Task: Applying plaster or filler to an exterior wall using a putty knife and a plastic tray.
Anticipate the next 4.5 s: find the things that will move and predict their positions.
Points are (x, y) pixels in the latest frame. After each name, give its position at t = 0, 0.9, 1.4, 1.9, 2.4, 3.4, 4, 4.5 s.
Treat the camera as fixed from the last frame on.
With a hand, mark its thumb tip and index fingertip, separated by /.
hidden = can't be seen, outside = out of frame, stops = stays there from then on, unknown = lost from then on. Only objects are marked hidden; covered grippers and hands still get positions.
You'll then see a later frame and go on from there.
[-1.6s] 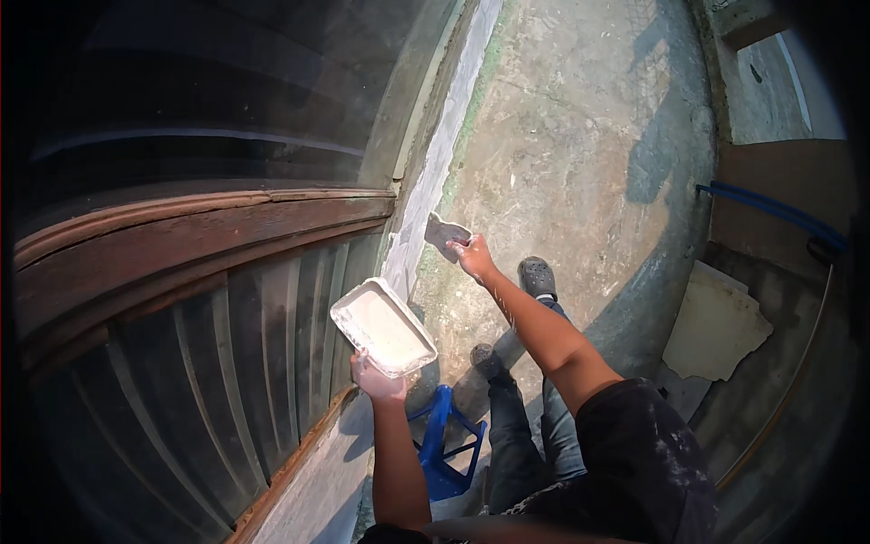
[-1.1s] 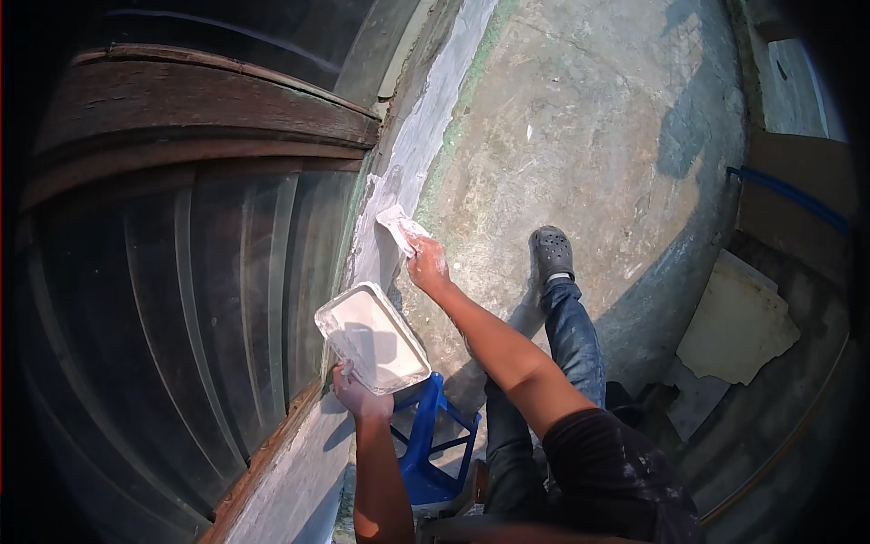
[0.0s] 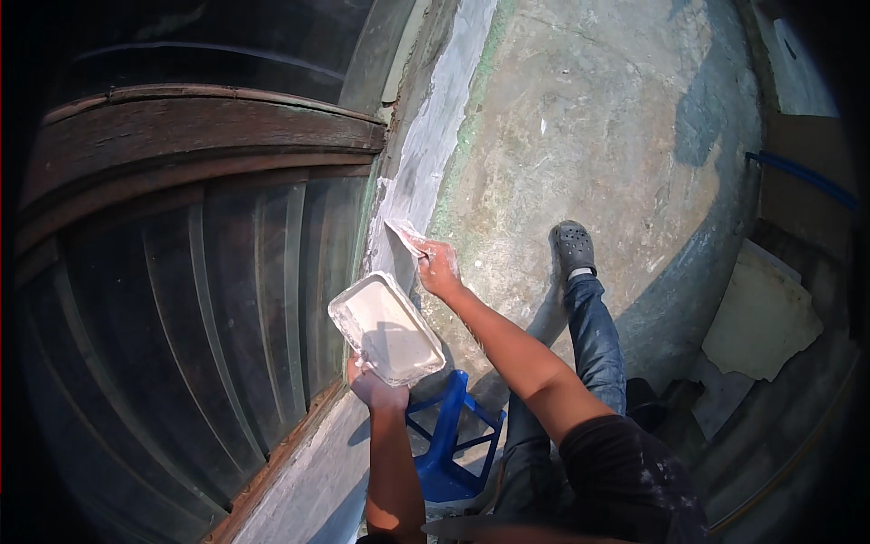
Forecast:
white plastic plaster tray: (386, 330) (426, 285) (408, 284) (377, 315) (396, 323) outside outside hidden
plaster-coated red putty knife: (406, 238) (479, 148) (451, 203) (414, 238) (424, 222) outside hidden hidden
left hand: (364, 346)/(377, 327) (390, 310)/(404, 286) (378, 310)/(391, 284) (354, 339)/(366, 312) (357, 354)/(373, 330) (286, 519)/(297, 503) outside unknown
right hand: (432, 247)/(425, 229) (475, 165)/(476, 160) (452, 220)/(450, 202) (428, 254)/(424, 230) (424, 246)/(427, 233) outside unknown

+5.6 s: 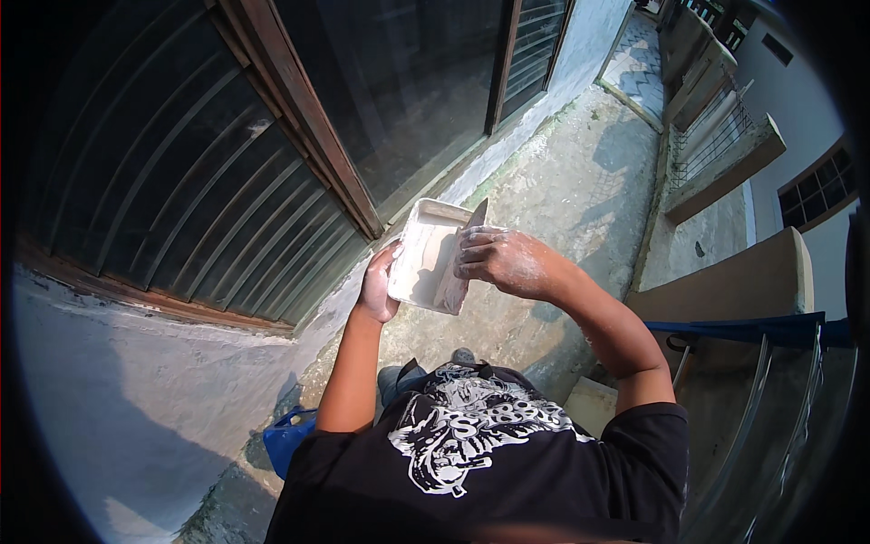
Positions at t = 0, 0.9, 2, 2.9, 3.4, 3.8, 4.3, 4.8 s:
white plastic plaster tray: (431, 256) (449, 252) (467, 254) (466, 257) (464, 254) (466, 252) (479, 250) (488, 249)
plaster-coated red putty knife: (461, 256) (478, 250) (481, 250) (482, 254) (497, 257) (507, 249) (558, 223) (534, 263)
left hand: (397, 245)/(420, 239) (417, 243)/(436, 237) (434, 244)/(455, 238) (433, 248)/(457, 241) (426, 244)/(452, 237) (430, 242)/(456, 236) (443, 244)/(465, 237) (451, 242)/(473, 231)
right hand: (486, 275)/(463, 270) (496, 277)/(476, 269) (502, 272)/(483, 263) (499, 279)/(481, 269) (516, 279)/(497, 269) (530, 267)/(513, 257) (577, 231)/(576, 217) (555, 259)/(547, 249)

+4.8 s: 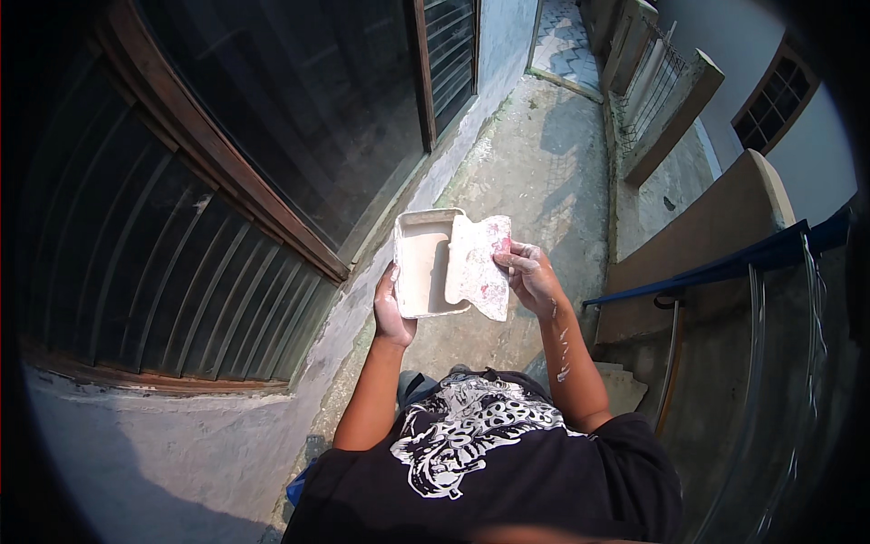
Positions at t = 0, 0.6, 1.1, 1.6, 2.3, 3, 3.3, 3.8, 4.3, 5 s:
white plastic plaster tray: (432, 264) (418, 262) (418, 275) (400, 269) (389, 280) (361, 281) (372, 269) (367, 239) (376, 257) (370, 259)
plaster-coated red putty knife: (480, 265) (505, 249) (488, 231) (461, 259) (453, 254) (416, 260) (420, 237) (432, 207) (412, 210) (396, 225)
left hand: (394, 267)/(415, 251) (380, 268)/(402, 251) (381, 273)/(404, 261) (365, 271)/(387, 258) (361, 287)/(380, 272) (338, 280)/(353, 272) (348, 265)/(364, 261) (352, 236)/(363, 232) (359, 254)/(368, 253) (359, 257)/(368, 256)
right hand: (499, 256)/(491, 248) (523, 244)/(516, 231) (503, 229)/(504, 212) (479, 253)/(476, 232) (474, 249)/(468, 239) (425, 258)/(425, 253) (426, 237)/(425, 232) (432, 207)/(432, 207) (410, 220)/(412, 214) (398, 237)/(402, 231)

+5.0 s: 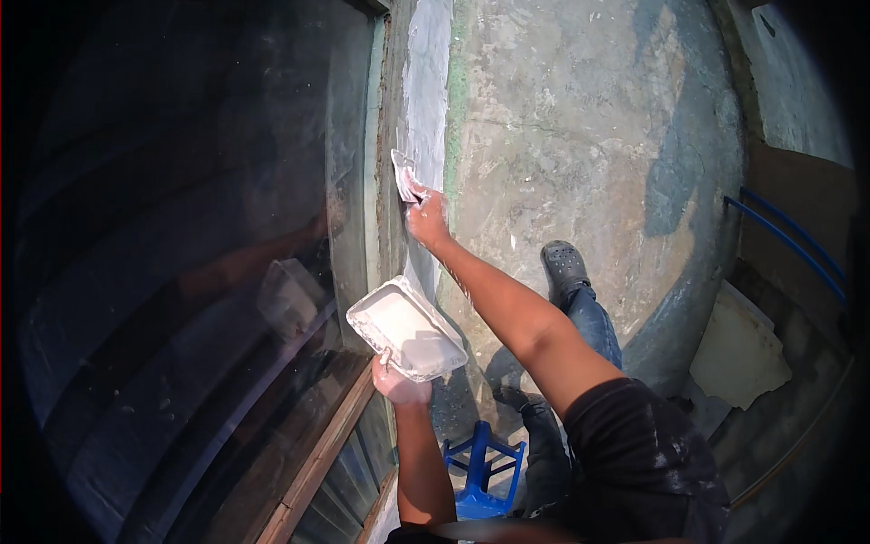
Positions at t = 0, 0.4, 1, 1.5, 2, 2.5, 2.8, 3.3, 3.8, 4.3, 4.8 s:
white plastic plaster tray: (406, 330) (417, 327) (425, 335) (423, 391) outside outside outside outside outside outside outside
plaster-coated red putty knife: (406, 177) (436, 149) (444, 146) (485, 275) outside outside outside outside outside outside outside
left hand: (387, 349)/(398, 321) (393, 347)/(402, 320) (392, 355)/(401, 328) (389, 417)/(392, 379) outside outside outside outside outside outside outside
right hand: (424, 200)/(424, 181) (440, 178)/(443, 162) (437, 168)/(441, 157) (487, 296)/(488, 293) outside outside outside outside outside outside outside

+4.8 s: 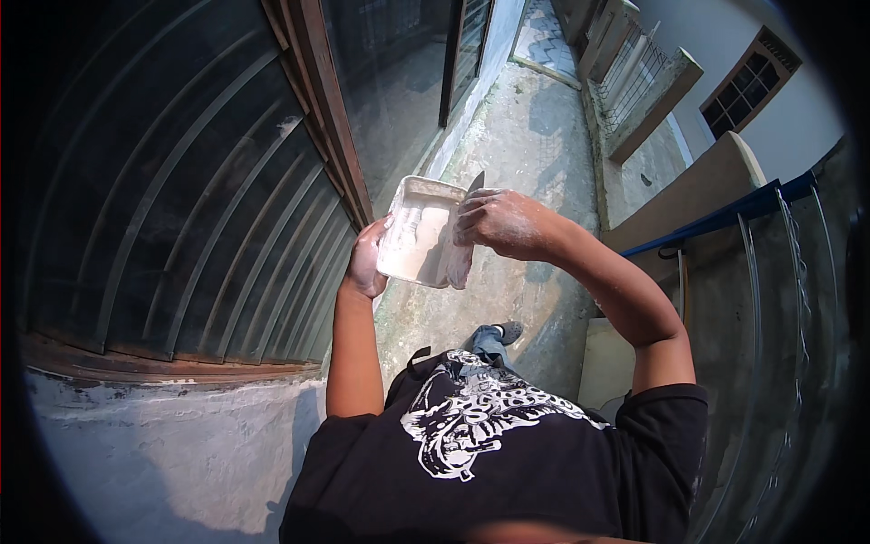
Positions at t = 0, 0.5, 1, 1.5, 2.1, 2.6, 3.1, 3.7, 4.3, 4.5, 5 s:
white plastic plaster tray: (423, 233) (430, 234) (427, 237) (436, 242) (434, 249) (432, 252) (429, 248) (432, 243) (425, 240) (421, 241) (417, 242)
plaster-coated red putty knife: (464, 233) (438, 228) (463, 237) (445, 231) (467, 247) (436, 236) (466, 245) (464, 250) (464, 247) (460, 249) (456, 246)
left hand: (389, 218)/(413, 214) (397, 218)/(421, 213) (392, 223)/(418, 218) (404, 223)/(429, 220) (402, 233)/(426, 228) (398, 233)/(423, 229) (394, 232)/(421, 226) (397, 226)/(425, 221) (391, 224)/(417, 219) (389, 226)/(415, 222) (384, 230)/(408, 224)
right hand: (482, 235)/(460, 235) (453, 243)/(438, 233) (473, 241)/(462, 245) (460, 244)/(444, 237) (477, 253)/(465, 261) (451, 247)/(434, 241) (481, 258)/(464, 254) (476, 258)/(465, 261) (471, 255)/(459, 258) (470, 257)/(459, 260) (464, 253)/(452, 256)

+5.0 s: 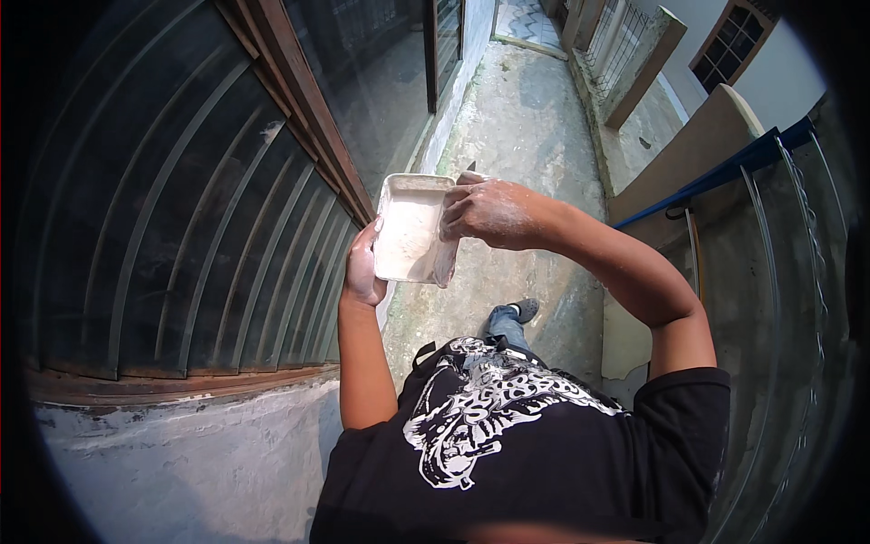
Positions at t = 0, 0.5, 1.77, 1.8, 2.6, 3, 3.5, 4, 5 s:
white plastic plaster tray: (416, 228) (423, 234) (414, 207) (414, 207) (414, 220) (410, 227) (404, 233) (413, 242) (432, 232)
plaster-coated red putty knife: (454, 227) (423, 230) (459, 198) (459, 200) (437, 208) (465, 238) (488, 180) (434, 202) (448, 236)
left hand: (381, 220)/(404, 211) (385, 224)/(408, 215) (376, 213)/(396, 199) (375, 213)/(395, 198) (375, 220)/(397, 207) (371, 225)/(398, 212) (366, 232)/(389, 221) (377, 236)/(395, 229) (398, 223)/(416, 218)
right hand: (463, 233)/(452, 238) (436, 237)/(422, 239) (471, 190)/(464, 183) (471, 193)/(464, 185) (471, 214)/(455, 201) (491, 247)/(462, 241) (507, 179)/(496, 171) (445, 212)/(430, 209) (459, 225)/(445, 224)

